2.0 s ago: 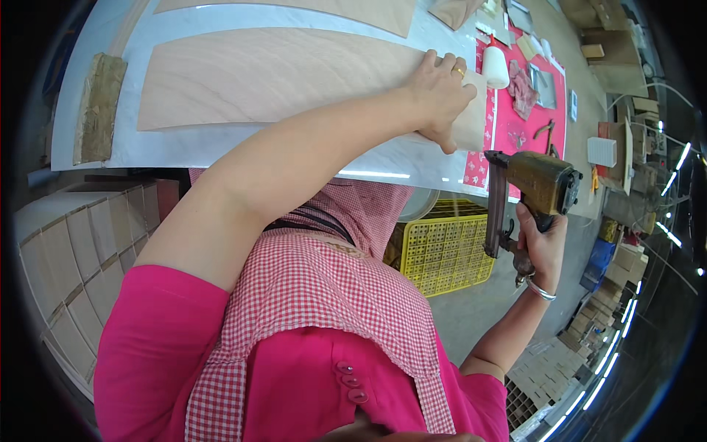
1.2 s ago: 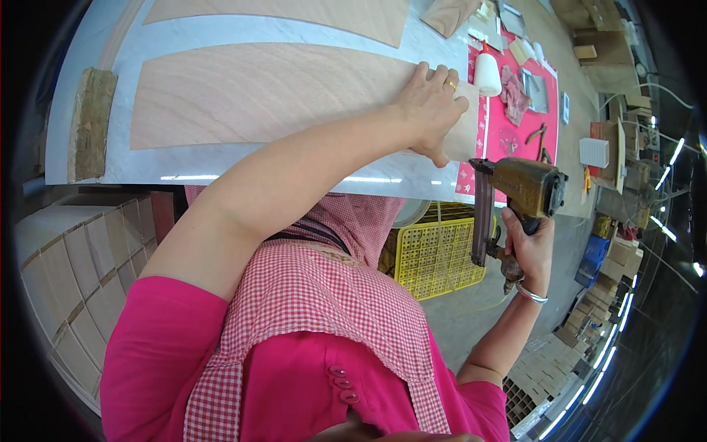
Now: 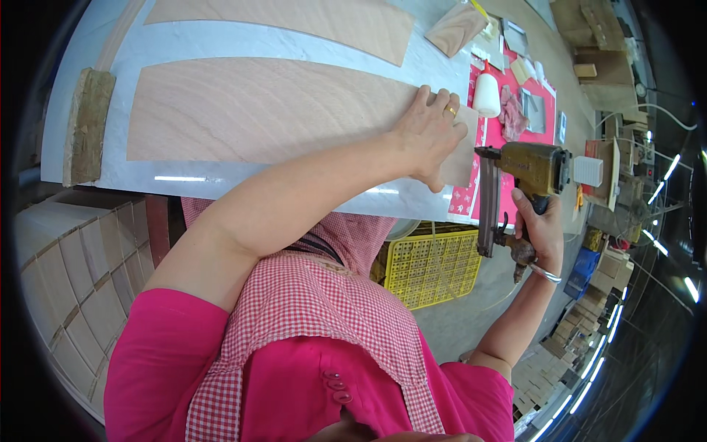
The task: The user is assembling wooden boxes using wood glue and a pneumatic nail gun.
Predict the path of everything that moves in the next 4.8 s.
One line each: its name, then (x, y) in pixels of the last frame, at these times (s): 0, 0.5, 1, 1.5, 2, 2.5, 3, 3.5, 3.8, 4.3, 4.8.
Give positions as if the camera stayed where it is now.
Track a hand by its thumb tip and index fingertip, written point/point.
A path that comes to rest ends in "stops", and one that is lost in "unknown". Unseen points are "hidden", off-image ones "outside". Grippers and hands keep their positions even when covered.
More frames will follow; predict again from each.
pneumatic nail gun: (528, 179) (529, 139) (538, 181) (523, 177) (531, 156) (526, 155) stops
long wooden box with plywood bottom: (300, 110) (293, 107) (293, 103) (287, 94) (297, 112) (279, 109) (290, 108) (300, 110) (302, 110) (319, 111) (304, 97)
left hand: (433, 174)/(447, 128) (437, 173)/(450, 123) (182, 157)/(188, 62) (146, 142)/(171, 56) (142, 161)/(163, 66) (160, 105)/(155, 85) (152, 110)/(152, 96) (146, 110)/(145, 97) (145, 108)/(144, 96) (177, 89)/(182, 56) (451, 114)/(452, 100)
right hand: (515, 187)/(518, 198) (521, 149)/(527, 159) (524, 187)/(529, 189) (517, 191)/(528, 190) (517, 167)/(521, 182) (519, 166)/(529, 161) (512, 168)/(521, 161) (505, 164)/(512, 172) (502, 165)/(509, 172) (499, 168)/(508, 168) (505, 169)/(523, 160)

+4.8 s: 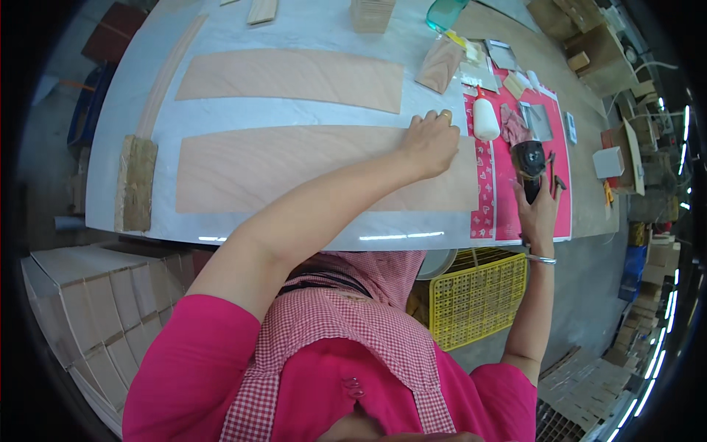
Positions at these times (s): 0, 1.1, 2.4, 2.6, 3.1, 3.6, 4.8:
pneumatic nail gun: (529, 166) (510, 191) (510, 191) (510, 191) (510, 191) (510, 191) (537, 170)
long wooden box with plywood bottom: (326, 158) (341, 166) (339, 168) (354, 175) (339, 161) (341, 160) (326, 168)
left hand: (454, 149)/(452, 136) (170, 162)/(165, 162) (182, 154)/(179, 144) (375, 130)/(379, 114) (450, 140)/(445, 137) (450, 138)/(444, 135) (458, 141)/(453, 141)
right hand: (518, 188)/(534, 174) (460, 149)/(465, 152) (464, 149)/(470, 151) (463, 148)/(468, 151) (474, 174)/(474, 166) (465, 186)/(471, 177) (524, 184)/(527, 181)

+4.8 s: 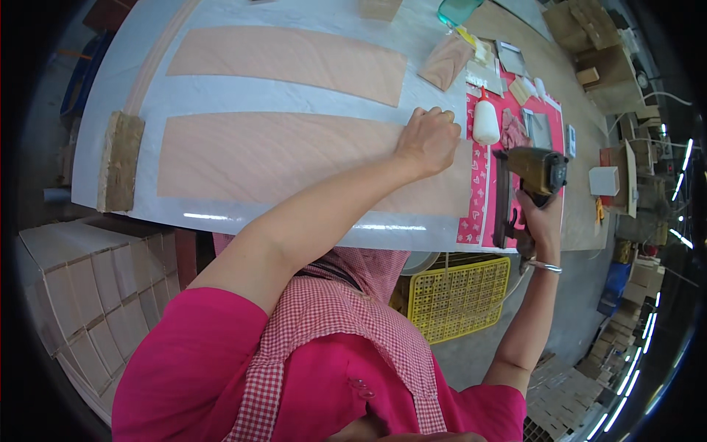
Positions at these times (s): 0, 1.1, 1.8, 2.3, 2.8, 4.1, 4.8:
pneumatic nail gun: (534, 180) (520, 154) (512, 228) (461, 242) (439, 239) (475, 275) (413, 280)
long wooden box with plywood bottom: (315, 155) (315, 159) (318, 155) (310, 156) (287, 157) (345, 194) (310, 198)
left hand: (456, 141)/(450, 140) (457, 143)/(455, 141) (194, 195)/(223, 116) (198, 184)/(218, 116) (189, 194)/(205, 112) (241, 214)/(257, 148) (239, 224)/(258, 141)
right hand: (518, 193)/(521, 189) (507, 163)/(512, 156) (494, 234)/(502, 237) (441, 249)/(455, 241) (416, 248)/(431, 243) (453, 283)/(464, 278) (385, 300)/(412, 275)

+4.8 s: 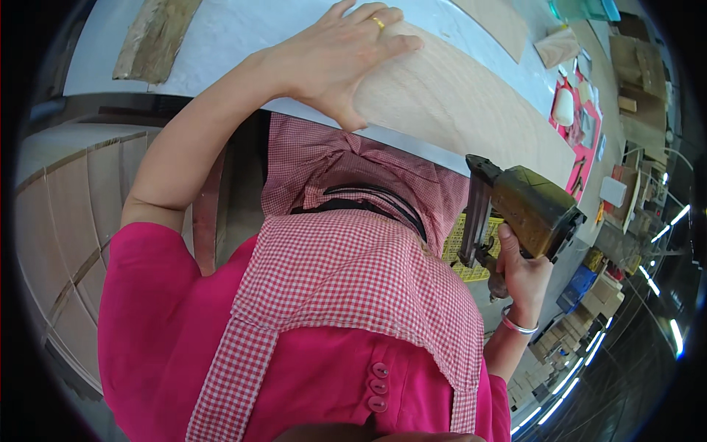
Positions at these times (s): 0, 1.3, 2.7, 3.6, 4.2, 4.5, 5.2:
pneumatic nail gun: (526, 218) (473, 172) (476, 87) (477, 94) (573, 189) (584, 189) (584, 160)
long wooden box with plywood bottom: (481, 116) (444, 87) (403, 58) (396, 48) (473, 133) (447, 130) (445, 133)
left hand: (360, 118)/(422, 34) (354, 110)/(416, 37) (374, 114)/(348, 26) (368, 113)/(327, 24) (504, 105)/(508, 95) (524, 119)/(520, 115) (527, 123)/(523, 116)
right hand: (498, 231)/(517, 213) (439, 200)/(459, 179) (447, 112)/(465, 108) (444, 129)/(462, 115) (555, 195)/(562, 189) (574, 190)/(574, 192) (574, 160)/(574, 165)

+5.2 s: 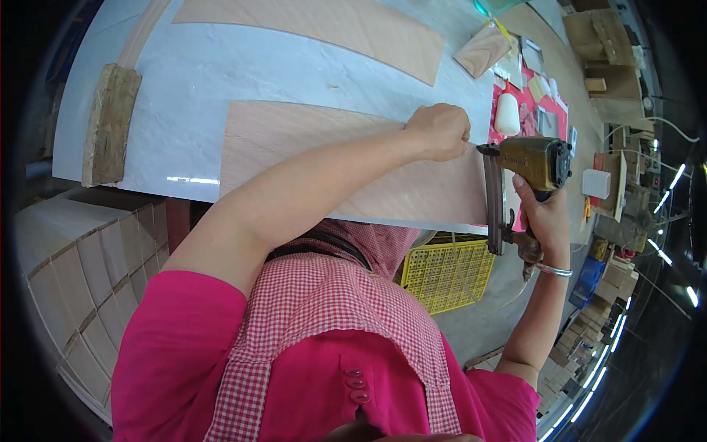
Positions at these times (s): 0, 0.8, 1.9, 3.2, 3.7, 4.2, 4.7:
pneumatic nail gun: (530, 173) (523, 169) (324, 161) (250, 141) (101, 163) (114, 145) (115, 146)
long wooden box with plywood bottom: (370, 180) (367, 183) (347, 160) (355, 158) (339, 153) stops
left hand: (458, 148)/(456, 141) (458, 148)/(455, 141) (342, 111)/(340, 106) (307, 86)/(303, 66) (268, 128)/(267, 117) stops
right hand: (515, 178)/(520, 183) (513, 176)/(516, 191) (430, 148)/(446, 161) (406, 125)/(428, 132) (287, 97)/(324, 103) (288, 95)/(325, 100) (307, 91)/(339, 97)

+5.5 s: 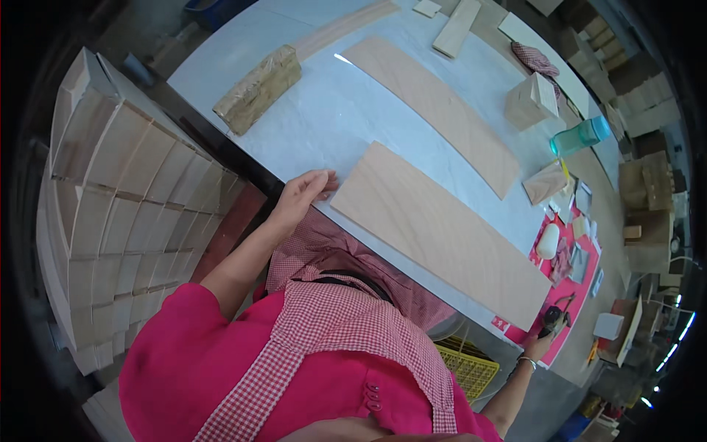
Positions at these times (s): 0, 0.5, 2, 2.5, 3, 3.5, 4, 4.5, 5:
long wooden box with plywood bottom: (447, 234) (445, 233) (427, 189) (292, 18) hidden (59, 161) hidden hidden hidden
left hand: (323, 175)/(335, 175) (356, 170)/(357, 166) (366, 200)/(368, 223) (402, 202)/(288, 146) unknown
right hand: (540, 329)/(553, 329) (553, 301)/(545, 302) (495, 218)/(501, 215) (443, 104)/(447, 128) (340, 97)/(338, 61) (387, 130)/(391, 107) (493, 167)/(505, 164) (521, 172)/(542, 184) (556, 204)/(569, 217)

